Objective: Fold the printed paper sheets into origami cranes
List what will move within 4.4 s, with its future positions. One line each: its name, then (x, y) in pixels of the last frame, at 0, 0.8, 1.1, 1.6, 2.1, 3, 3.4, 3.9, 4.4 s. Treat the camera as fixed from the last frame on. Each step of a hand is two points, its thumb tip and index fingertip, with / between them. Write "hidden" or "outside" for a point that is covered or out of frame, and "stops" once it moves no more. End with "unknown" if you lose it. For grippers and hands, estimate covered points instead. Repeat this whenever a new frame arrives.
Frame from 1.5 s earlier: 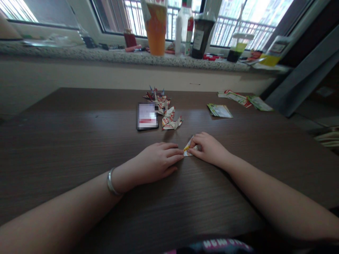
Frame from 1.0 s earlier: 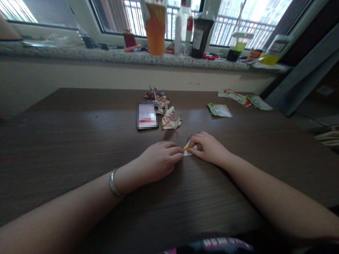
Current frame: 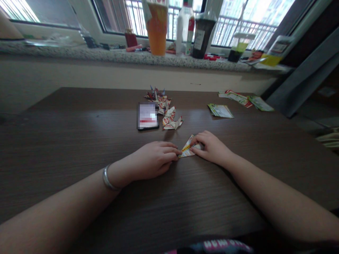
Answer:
folded printed paper sheet: (188, 148) (185, 147) (184, 147) (183, 146) (179, 145) stops
left hand: (172, 162)/(180, 162) (175, 164)/(178, 164) (176, 163)/(178, 164) (178, 162)/(183, 160) (176, 162)/(182, 159) (173, 169)/(184, 161) (175, 167)/(182, 160) (174, 168)/(180, 162) (172, 164)/(182, 160)
right hand: (191, 150)/(191, 148) (191, 147)/(191, 144) (190, 146)/(192, 145) (191, 143)/(192, 144) (187, 154)/(181, 155) (189, 157)/(183, 156) (188, 155)/(184, 154) (190, 145)/(187, 142) (188, 156)/(185, 155)

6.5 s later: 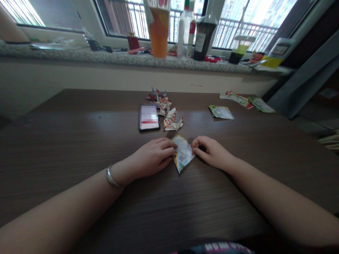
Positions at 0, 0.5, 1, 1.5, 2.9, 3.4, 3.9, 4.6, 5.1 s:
folded printed paper sheet: (183, 152) (182, 153) (182, 154) (182, 154) (182, 145) (181, 145) stops
left hand: (172, 158)/(175, 157) (173, 160)/(179, 140) (169, 147)/(175, 145) (171, 156)/(174, 155) (170, 149)/(177, 145) (170, 150)/(174, 151) (166, 147)/(172, 133) (170, 156)/(174, 158) (174, 163)/(177, 159)
right hand: (194, 149)/(194, 151) (191, 162)/(183, 150) (190, 165)/(185, 154) (194, 158)/(188, 154) (188, 148)/(191, 141) (191, 148)/(191, 146) (194, 148)/(190, 141) (190, 157)/(188, 157) (190, 156)/(188, 156)

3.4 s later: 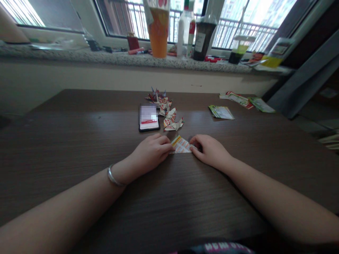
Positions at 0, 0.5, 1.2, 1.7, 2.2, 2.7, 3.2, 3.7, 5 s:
left hand: (170, 150)/(173, 151) (166, 147)/(171, 133) (170, 156)/(174, 158) (174, 163)/(177, 159) (173, 166)/(178, 155) (179, 168)/(174, 160) (176, 155)/(170, 158) (173, 152)/(169, 154) (173, 152)/(176, 154)
right hand: (191, 149)/(191, 146) (194, 148)/(190, 141) (189, 157)/(188, 157) (190, 156)/(188, 156) (189, 155)/(188, 156) (189, 155)/(188, 156) (188, 158)/(187, 159) (188, 153)/(184, 154) (186, 156)/(184, 157)

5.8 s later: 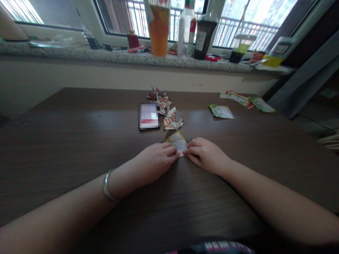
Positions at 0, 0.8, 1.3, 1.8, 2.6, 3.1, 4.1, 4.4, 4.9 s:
folded printed paper sheet: (179, 145) (178, 144) (178, 144) (179, 145) (180, 145) (180, 147) (178, 149) (182, 152) (183, 152)
left hand: (172, 162)/(179, 158) (172, 165)/(176, 163) (172, 165)/(177, 163) (172, 165)/(176, 163) (175, 162)/(185, 158) (169, 161)/(181, 163) (157, 160)/(168, 170) (169, 161)/(178, 161) (174, 163)/(181, 159)
right hand: (186, 155)/(185, 156) (185, 160)/(181, 161) (191, 156)/(191, 159) (199, 154)/(197, 157) (192, 157)/(190, 158) (194, 157)/(191, 158) (194, 160)/(191, 161) (197, 148)/(191, 147) (196, 149)/(187, 145)

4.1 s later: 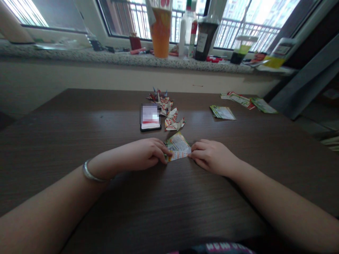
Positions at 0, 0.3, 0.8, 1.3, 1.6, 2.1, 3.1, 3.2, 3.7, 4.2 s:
folded printed paper sheet: (178, 147) (182, 150) (183, 151) (180, 151) (182, 149) (186, 147) (191, 144) (191, 144) (194, 146) (192, 147)
left hand: (156, 158)/(168, 168) (168, 159)/(178, 159) (174, 161)/(181, 158) (174, 160)/(175, 159) (174, 161)/(181, 152) (174, 160)/(183, 152) (176, 173)/(184, 148) (175, 172)/(185, 148) (174, 169)/(186, 153) (174, 170)/(189, 155)
right hand: (194, 159)/(191, 159) (197, 146)/(191, 146) (196, 147)/(186, 143) (192, 160)/(185, 153) (190, 165)/(186, 160) (190, 160)/(189, 159) (196, 144)/(198, 147) (197, 144)/(199, 146) (198, 145)/(202, 148) (193, 151)/(194, 152)

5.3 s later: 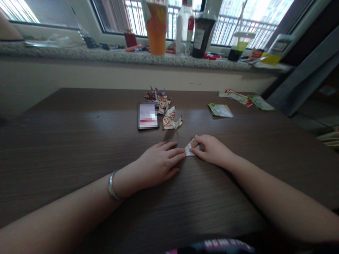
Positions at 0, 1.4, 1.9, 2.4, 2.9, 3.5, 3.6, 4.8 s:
left hand: (178, 169)/(188, 155) (177, 167)/(187, 156) (178, 166)/(185, 158) (174, 163)/(182, 159) stops

